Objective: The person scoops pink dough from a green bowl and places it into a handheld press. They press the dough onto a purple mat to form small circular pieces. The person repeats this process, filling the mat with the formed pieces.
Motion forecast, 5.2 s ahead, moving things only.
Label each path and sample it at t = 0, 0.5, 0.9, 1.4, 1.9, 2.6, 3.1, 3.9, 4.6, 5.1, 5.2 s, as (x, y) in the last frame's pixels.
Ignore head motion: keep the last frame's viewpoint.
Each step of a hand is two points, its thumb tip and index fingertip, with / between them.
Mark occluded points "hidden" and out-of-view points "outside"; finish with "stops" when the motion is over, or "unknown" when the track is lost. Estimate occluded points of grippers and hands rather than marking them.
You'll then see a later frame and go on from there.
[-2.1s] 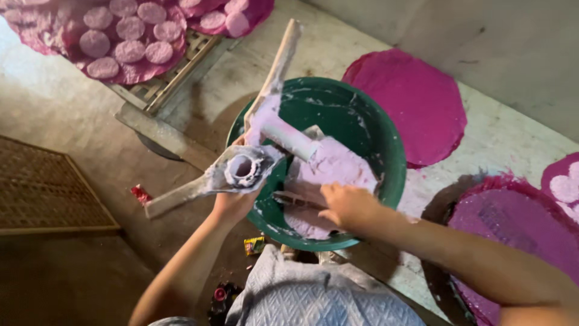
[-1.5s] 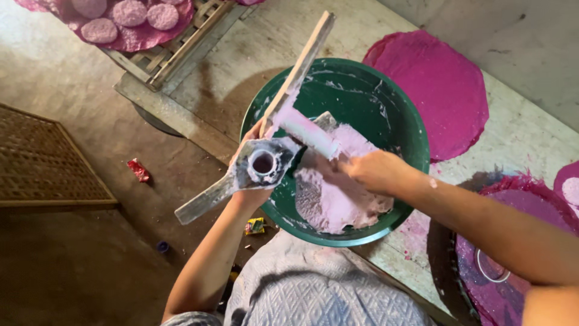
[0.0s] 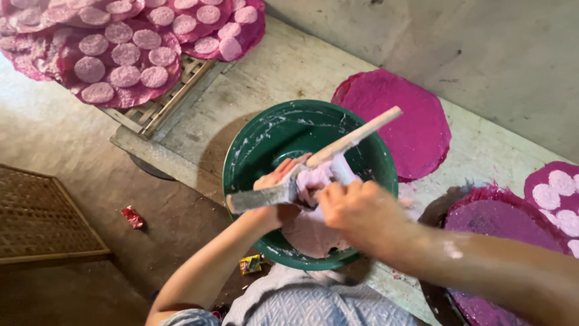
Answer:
wooden press base with brass barrel: (297, 188) (287, 183) (262, 170) (274, 154) (286, 156) (238, 178) (463, 277) (572, 276) (523, 262) (514, 263) (515, 257)
wooden press plunger: (324, 161) (319, 152) (281, 121) (282, 94) (310, 107) (245, 113) outside outside (559, 259) (544, 258) (545, 255)
wooden-handled spatula: (317, 193) (311, 188) (327, 158) (323, 174) (339, 178) (374, 193) (349, 230) stops
left hand: (310, 203)/(308, 161) (300, 201)/(299, 148) (282, 162)/(268, 129) (284, 149)/(259, 106) (271, 132)/(271, 101) (270, 183)/(264, 170) (478, 308)/(487, 278) outside (475, 194)/(487, 198) (464, 196)/(475, 200) (466, 193)/(478, 197)
right hand: (347, 211)/(344, 202) (339, 204)/(338, 196) (348, 189)/(335, 160) (331, 190)/(329, 174) (354, 195)/(344, 179) (391, 216)/(388, 196) outside outside outside/(557, 291) (578, 277)/(572, 313) (577, 274)/(571, 304)

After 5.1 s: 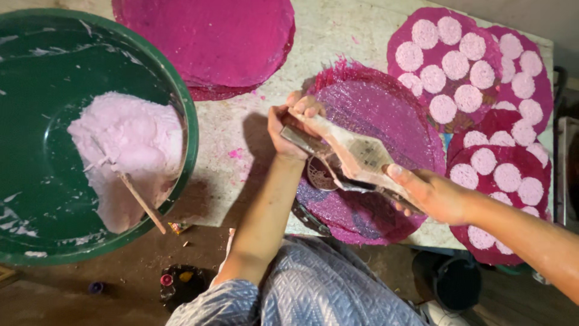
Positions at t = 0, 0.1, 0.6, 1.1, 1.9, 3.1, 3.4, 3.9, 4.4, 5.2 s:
wooden press base with brass barrel: (337, 170) (337, 163) (320, 171) (329, 166) (404, 146) (321, 142) (335, 138) (319, 142) (330, 136) (443, 166)
wooden press plunger: (364, 156) (364, 152) (347, 157) (355, 151) (449, 152) (339, 126) (355, 123) (337, 125) (347, 121) (475, 166)
thin white ring mold: (324, 173) (324, 173) (324, 173) (324, 173) (331, 174) (323, 142) (323, 142) (323, 142) (323, 142) (324, 153)
left hand: (278, 103)/(289, 105) (279, 98)/(291, 101) (256, 94)/(278, 101) (268, 87)/(288, 94) (331, 195)/(331, 136) (251, 70)/(268, 83) (275, 74)/(284, 86) (261, 69)/(270, 82) (272, 64)/(280, 76) (313, 176)/(329, 131)
right hand: (392, 168)/(395, 202) (391, 165)/(394, 192) (376, 171)/(371, 198) (382, 166)/(382, 195) (471, 199)/(416, 169) (364, 134)/(373, 166) (375, 130)/(391, 158) (359, 133)/(370, 160) (368, 127)/(378, 150) (468, 209)/(424, 197)

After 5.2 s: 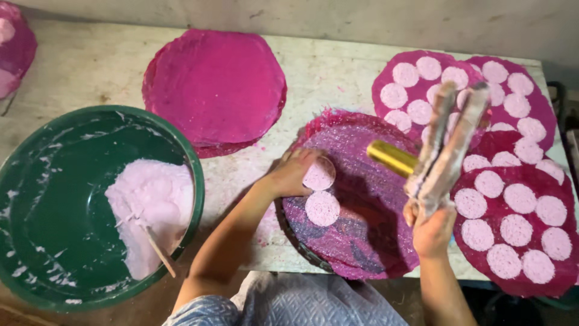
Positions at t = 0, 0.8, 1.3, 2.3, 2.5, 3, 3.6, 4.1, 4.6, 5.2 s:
wooden press base with brass barrel: (420, 168) (374, 320) (248, 298) outside (0, 247) (4, 237) outside (38, 238) (33, 222) (59, 224)
wooden press plunger: (448, 163) outside (294, 292) outside outside outside (15, 172) (63, 185) (73, 172) (99, 176)
wooden-handled spatula: (154, 245) (154, 245) (154, 245) (182, 191) (150, 193) (167, 228) (115, 208) (65, 233) (74, 220) (96, 220)
thin white ring mold: (318, 173) (354, 149) stops
left hand: (310, 194)/(319, 152) (373, 298)/(387, 287) (220, 299)/(229, 286) (18, 224)/outside (29, 223)/outside (27, 218)/outside (41, 230)/outside (56, 228)/(45, 202) (66, 228)/(56, 197) (83, 229)/(75, 188)
right hand: (448, 203)/(411, 200) outside/(466, 321) unknown

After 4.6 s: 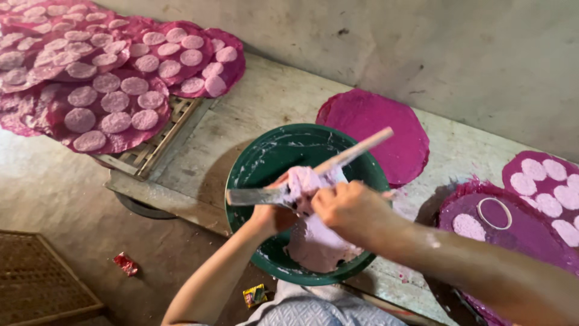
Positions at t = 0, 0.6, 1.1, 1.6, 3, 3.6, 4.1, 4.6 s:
wooden press base with brass barrel: (288, 194) (291, 201) (287, 193) (286, 191) (273, 161) (371, 229) (454, 268) (535, 261)
wooden press plunger: (330, 167) (332, 175) (324, 162) (324, 151) (286, 128) (482, 205) (556, 288) outside
wooden-handled spatula: (318, 201) (322, 206) (328, 197) (357, 183) (320, 210) (290, 240) stops
round purple mesh mat: (507, 254) (507, 254) (507, 254) (507, 254) (507, 254) (507, 254) (507, 254) (476, 254)
left hand: (308, 205)/(309, 181) (307, 210)/(309, 179) (302, 198)/(305, 163) (297, 188)/(296, 150) (283, 166)/(268, 132) (376, 257)/(389, 233) (470, 289)/(478, 277) (462, 203)/(460, 188)
right hand: (336, 208)/(332, 202) (339, 217)/(335, 207) (365, 213)/(355, 204) (394, 201)/(381, 192) (330, 219)/(325, 203) (510, 215)/(460, 168) (555, 305)/outside outside/(546, 313)

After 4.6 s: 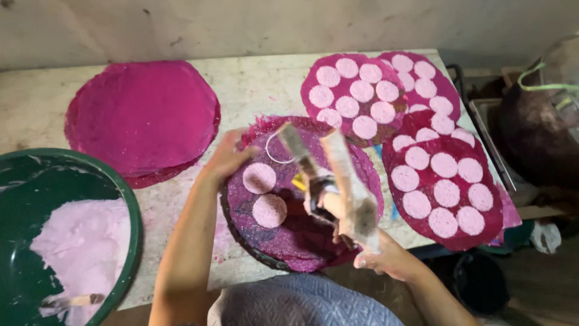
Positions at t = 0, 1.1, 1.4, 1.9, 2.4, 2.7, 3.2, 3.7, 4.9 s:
wooden press base with brass barrel: (318, 190) (323, 173) (289, 186) (267, 181) (247, 174) (259, 179) (242, 171) (253, 169) (342, 158)
wooden press plunger: (358, 206) (364, 185) (328, 188) (300, 162) (268, 159) (277, 161) (261, 158) (273, 155) (373, 164)
thin white ring mold: (282, 148) (258, 182) (255, 184) (255, 184) (255, 184) (255, 184) (255, 184) (255, 184) (257, 188)
left hand: (255, 158)/(257, 141) (257, 203)/(257, 196) (239, 175)/(238, 146) (206, 141)/(217, 124) (185, 127)/(197, 122) (207, 131)/(213, 128) (187, 118)/(197, 119) (199, 120)/(213, 116) (257, 211)/(257, 160)
right hand: (357, 261)/(341, 231) (342, 238)/(332, 211) (334, 225)/(315, 218) (334, 176)/(323, 195) (297, 166)/(304, 196) (301, 167)/(310, 199) (286, 170)/(293, 193) (298, 164)/(309, 193) (384, 195)/(355, 178)

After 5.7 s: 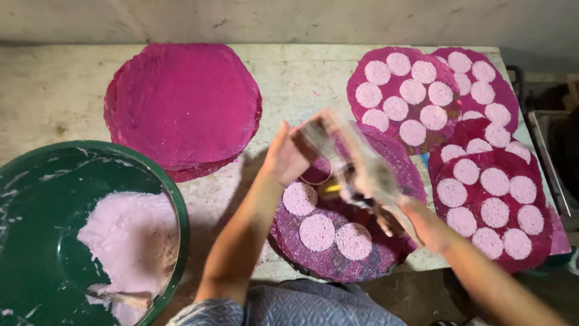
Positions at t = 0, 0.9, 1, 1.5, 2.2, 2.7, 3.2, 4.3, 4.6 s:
wooden press base with brass barrel: (346, 181) (325, 157) (321, 154) (322, 164) (308, 154) (422, 180) (470, 214) outside (1, 309)
wooden press plunger: (373, 174) (344, 143) (337, 140) (337, 151) (329, 151) (445, 181) (496, 217) outside (1, 229)
thin white ring mold: (315, 168) (315, 168) (315, 168) (315, 168) (315, 168) (323, 164) (362, 152) (329, 171) (329, 171)
left hand: (292, 131)/(327, 117) (266, 103)/(278, 113) (260, 97)/(273, 109) (262, 108)/(275, 118) (253, 105)/(274, 102) (329, 181)/(309, 137) (379, 182)/(366, 124) outside outside/(62, 307)
right hand: (401, 196)/(377, 211) (360, 147)/(367, 162) (357, 147)/(360, 156) (357, 152)/(366, 177) (357, 160)/(349, 171) (456, 216)/(417, 214) (479, 245)/(455, 246) outside/(190, 312) (88, 247)/(36, 221)

